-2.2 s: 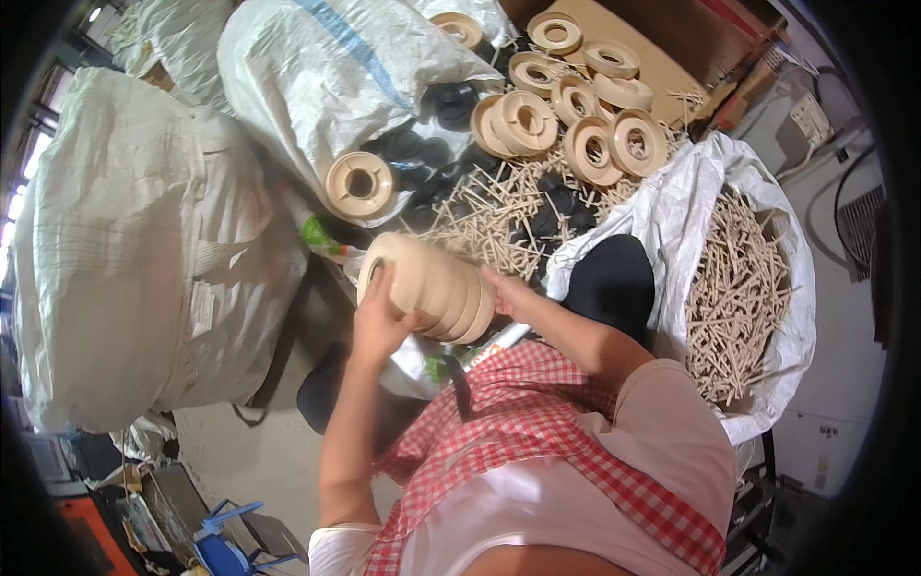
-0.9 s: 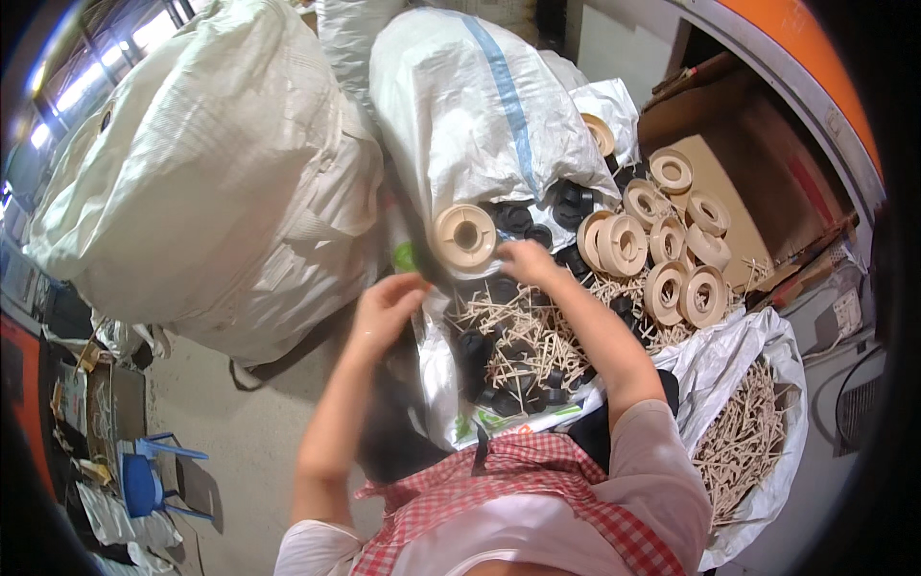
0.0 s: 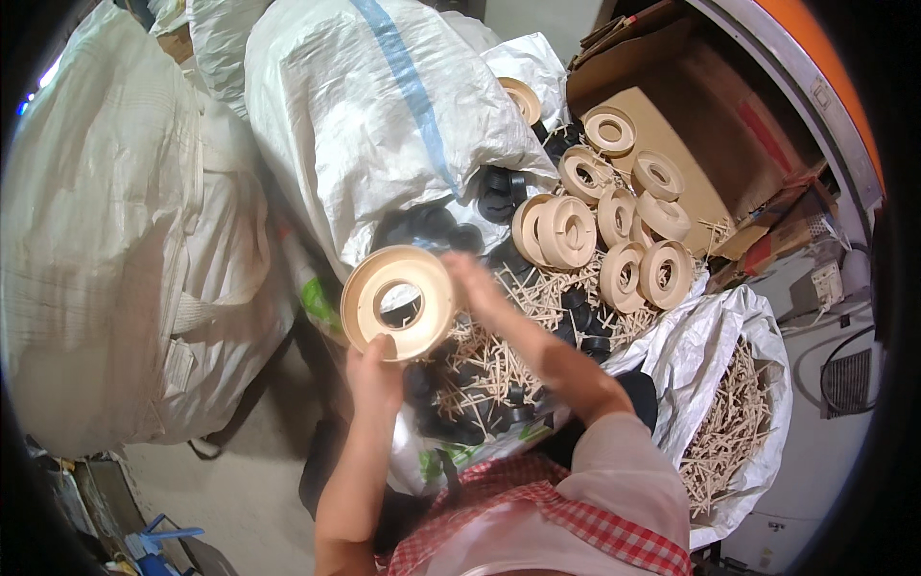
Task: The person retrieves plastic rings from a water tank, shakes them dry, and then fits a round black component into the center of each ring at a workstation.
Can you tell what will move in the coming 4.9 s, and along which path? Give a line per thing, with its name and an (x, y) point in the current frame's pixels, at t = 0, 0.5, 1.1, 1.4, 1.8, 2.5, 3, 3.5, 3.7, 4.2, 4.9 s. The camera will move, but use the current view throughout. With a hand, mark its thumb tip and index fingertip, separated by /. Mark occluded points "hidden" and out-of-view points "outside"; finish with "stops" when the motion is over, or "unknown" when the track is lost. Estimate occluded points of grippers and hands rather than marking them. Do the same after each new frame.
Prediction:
beige plastic ring: (399, 304) (399, 305) (404, 309) (376, 324) (368, 334) (458, 351) (470, 333) (469, 352) (477, 339) (467, 384) (465, 389)
beige plastic ring: (567, 232) (567, 232) (569, 256) (554, 268) (554, 268) (554, 268) (554, 268) (554, 268) (554, 268) (558, 263) (433, 306)
beige plastic ring: (534, 229) (534, 229) hidden hidden hidden hidden hidden hidden hidden hidden (559, 260)
round black cap: hidden hidden hidden hidden (465, 304) hidden hidden (488, 358) (482, 367) (469, 386) (460, 387)
left hand: (378, 338)/(372, 318) (372, 329)/(369, 312) (392, 324)/(380, 303) (378, 328)/(360, 309) (399, 333)/(371, 306) (477, 362)/(467, 332) (486, 362)/(473, 326) (474, 350)/(473, 330) (487, 361)/(481, 333) (472, 356)/(431, 330) (468, 316)/(458, 300)
right hand: (454, 258)/(445, 257) (495, 215)/(508, 183) (548, 286)/(548, 262) (517, 319)/(510, 307) (476, 315)/(482, 303) (476, 361)/(476, 333) (494, 350)/(491, 341) (487, 369)/(474, 332) (491, 362)/(478, 342) (544, 289)/(559, 262) (538, 290)/(563, 259)

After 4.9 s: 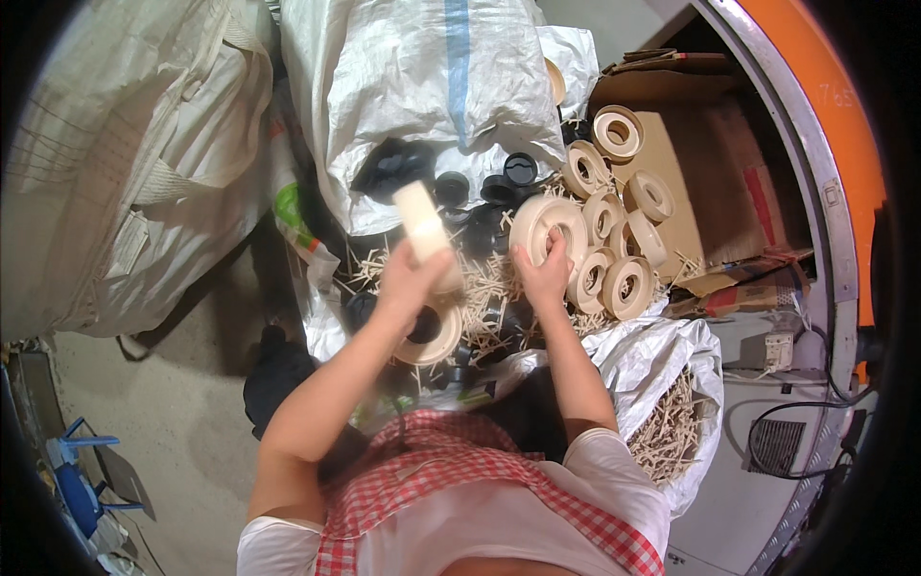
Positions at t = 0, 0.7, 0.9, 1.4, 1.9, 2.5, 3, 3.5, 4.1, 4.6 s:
beige plastic ring: (426, 235) (420, 239) (445, 280) (456, 275) (431, 326) (422, 338) (422, 338) (422, 338) (422, 338) hidden
beige plastic ring: (548, 235) (529, 278) (529, 278) (529, 278) (543, 259) (419, 231) (451, 251) (467, 271) (448, 289) (424, 335)
beige plastic ring: (591, 282) (591, 282) (591, 282) (591, 282) (591, 282) (591, 282) (591, 282) (591, 282) (591, 282) (508, 253)
round black cap: hidden (480, 249) (467, 287) (446, 310) (430, 327) (423, 339) (423, 339) (423, 339) (423, 339) hidden
round black cap: hidden hidden hidden (500, 192) (500, 192) (499, 192) hidden hidden (457, 291) (423, 336)
left hand: (453, 257)/(443, 240) (450, 262)/(427, 224) (462, 280)/(460, 260) (471, 302)/(465, 268) (409, 291)/(379, 275) (430, 240)/(411, 220) (469, 281)/(459, 248) (482, 305)/(480, 270) (435, 289)/(422, 260) (455, 274)/(444, 252)
right hand: (517, 256)/(548, 236) (467, 259)/(477, 250) (458, 315)/(465, 298) (479, 283)/(476, 263) (537, 274)/(552, 250) (505, 201)/(513, 179) (465, 257)/(461, 238) (480, 289)/(482, 254) (530, 280)/(552, 266) (484, 296)/(495, 264)

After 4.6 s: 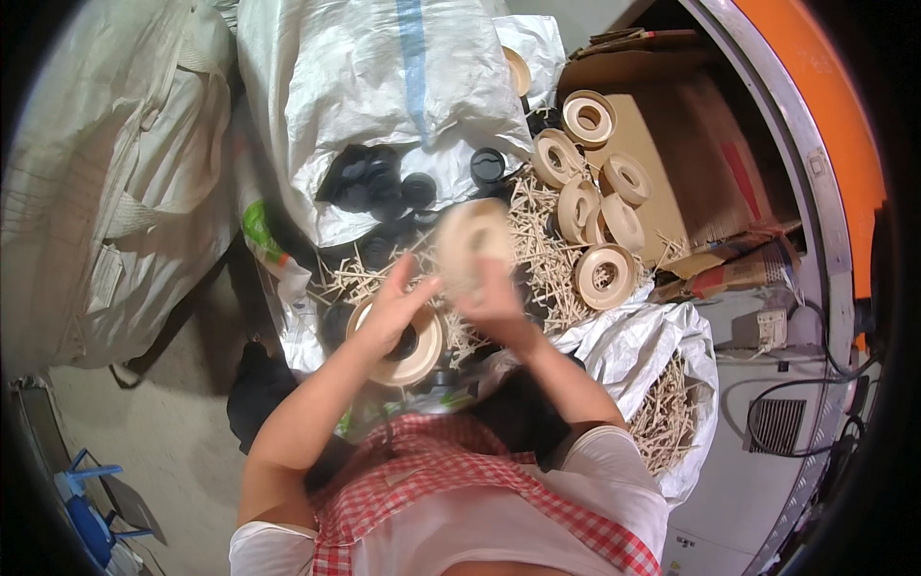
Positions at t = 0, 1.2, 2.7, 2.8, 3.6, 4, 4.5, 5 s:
beige plastic ring: (476, 252) (430, 285) (441, 273) (443, 273) (447, 275) (402, 329) (395, 344) (395, 344)
beige plastic ring: (604, 275) (604, 275) (604, 275) (604, 275) (604, 275) (606, 276) (440, 236) (380, 212)
round black cap: (417, 190) (450, 296) hidden hidden hidden (403, 326) (393, 342) (393, 342)
round black cap: (488, 164) (488, 164) (488, 164) (488, 164) (488, 164) (488, 164) (488, 164) (484, 196)
left hand: (424, 277)/(412, 255) (444, 285)/(446, 262) (452, 296)/(450, 274) (454, 297)/(450, 275) (453, 292)/(450, 272) (373, 292)/(376, 279) (423, 250)/(417, 229) (398, 228)/(386, 214)
right hand: (456, 298)/(465, 264) (448, 299)/(455, 276) (450, 301)/(453, 265) (448, 300)/(450, 263) (464, 278)/(464, 265) (573, 279)/(599, 264) (439, 278)/(435, 244) (476, 211)/(486, 184)

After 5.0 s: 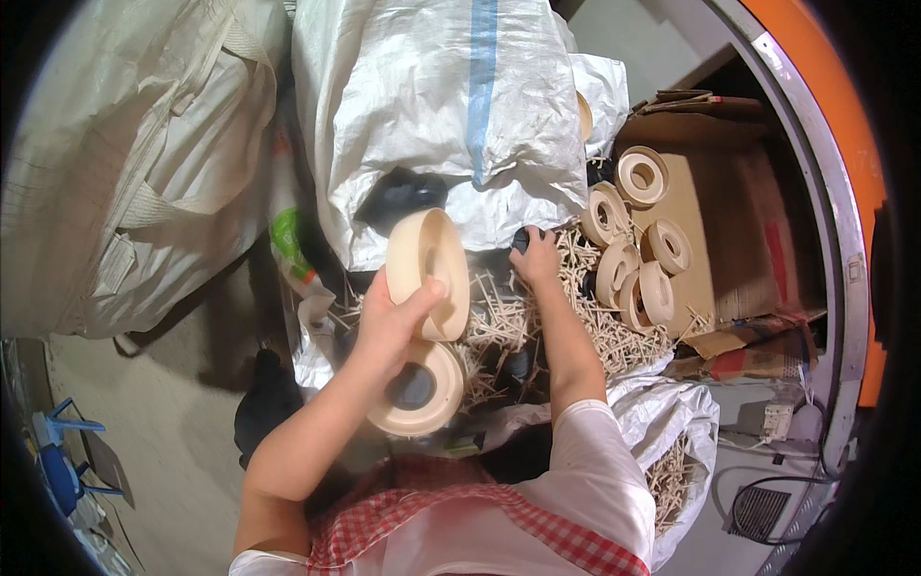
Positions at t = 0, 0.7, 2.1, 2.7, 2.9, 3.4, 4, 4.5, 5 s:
beige plastic ring: (427, 275) (475, 355) (499, 326) (472, 329) (417, 379) (407, 405) stops
beige plastic ring: (617, 274) (617, 274) (617, 274) (617, 274) (618, 269) (501, 282) (451, 284) (487, 300) (474, 306)
round black cap: (525, 240) (496, 342) hidden (470, 326) (414, 376) (405, 406) stops
left hand: (440, 283)/(428, 260) (489, 352)/(492, 319) (505, 359)/(501, 317) (432, 315)/(424, 269) (402, 320)/(405, 317) (447, 312)/(439, 278) (472, 315)/(462, 268) (492, 362)/(484, 283) (485, 374)/(485, 297)
right hand: (514, 255)/(529, 229) (482, 356)/(486, 314) (503, 336)/(513, 295) (545, 297)/(565, 273) (585, 285)/(597, 278) (481, 335)/(484, 311) (523, 286)/(548, 260) (476, 317)/(502, 259) (490, 305)/(489, 289)

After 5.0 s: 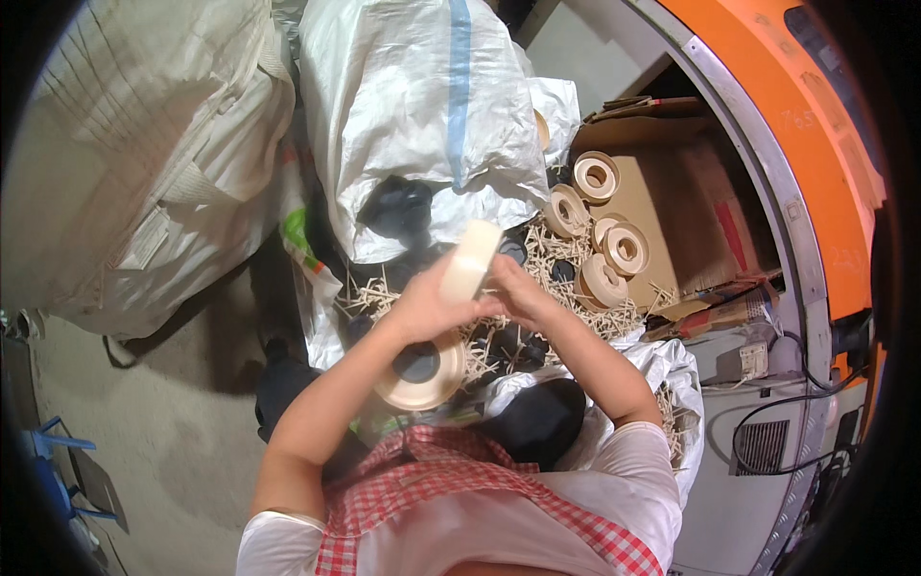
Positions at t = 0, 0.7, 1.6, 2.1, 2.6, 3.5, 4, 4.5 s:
beige plastic ring: hidden hidden (415, 344) (472, 339) hidden hidden hidden hidden
beige plastic ring: hidden hidden (420, 346) (468, 392) hidden hidden hidden hidden
beige plastic ring: (417, 364) (417, 364) (400, 341) (423, 411) hidden hidden hidden hidden
beige plastic ring: (471, 264) (465, 261) (376, 336) (350, 426) hidden hidden hidden hidden
beige plastic ring: (566, 212) (566, 212) (566, 212) (566, 212) (566, 212) (562, 216) (536, 301) (536, 301)
beige plastic ring: (538, 131) (538, 131) (538, 131) (538, 131) (538, 131) (538, 131) (554, 150) (516, 280)
round black cap: hidden (490, 271) (419, 341) (369, 389) hidden hidden hidden hidden
left hand: (486, 308)/(478, 254) (482, 298)/(472, 251) (379, 382)/(361, 320) (377, 452)/(328, 367) unknown
right hand: (481, 266)/(477, 262) (484, 271)/(493, 237) (430, 340)/(429, 340) (494, 383)/(513, 329) unknown

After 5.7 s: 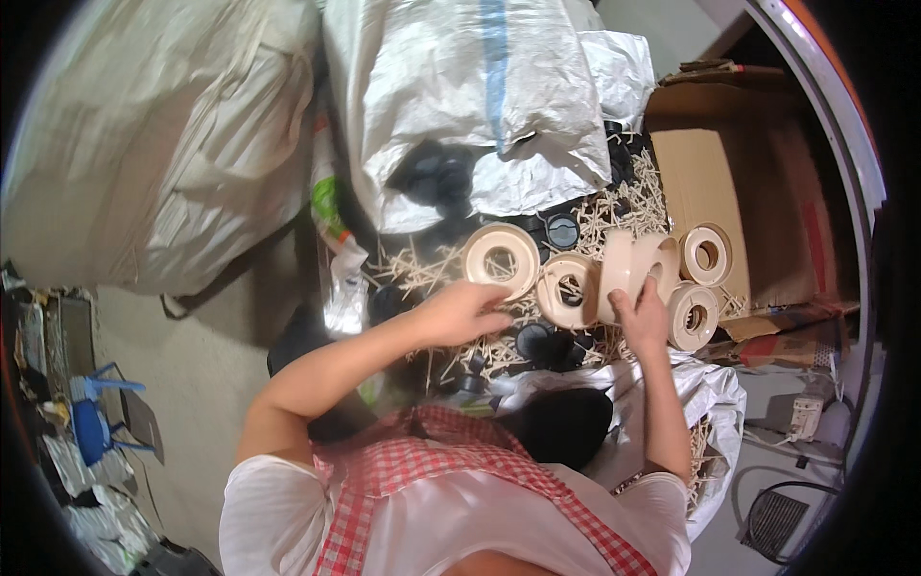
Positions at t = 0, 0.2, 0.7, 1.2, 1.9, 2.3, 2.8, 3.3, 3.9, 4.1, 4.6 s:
beige plastic ring: (619, 275) (502, 294) (329, 210) (314, 212) (396, 320) (413, 297) (415, 309) (431, 306) (441, 298) (424, 273) (380, 275)
beige plastic ring: (655, 272) (553, 277) (532, 325) (532, 325) (532, 325) (532, 325) (532, 325) (532, 325) (532, 325) (529, 325) (489, 283)
round black cap: hidden hidden hidden hidden (414, 329) hidden hidden hidden hidden (433, 264) (380, 275)
left hand: (503, 320)/(504, 287) (511, 311)/(515, 272) (369, 224)/(344, 191) (358, 228)/(344, 195) (424, 300)/(442, 277) (440, 315)/(446, 267) (442, 316)/(452, 282) (450, 330)/(458, 280) (452, 321)/(456, 275) (434, 279)/(408, 237) (446, 284)/(449, 256)
right hand: (609, 296)/(636, 286) (515, 320)/(543, 295) (446, 321)/(459, 282) (414, 343)/(409, 319) (424, 339)/(431, 289) (435, 316)/(457, 278) (447, 329)/(456, 278) (451, 322)/(470, 281) (468, 299)/(478, 282) (467, 337)/(483, 322) (450, 330)/(469, 290)

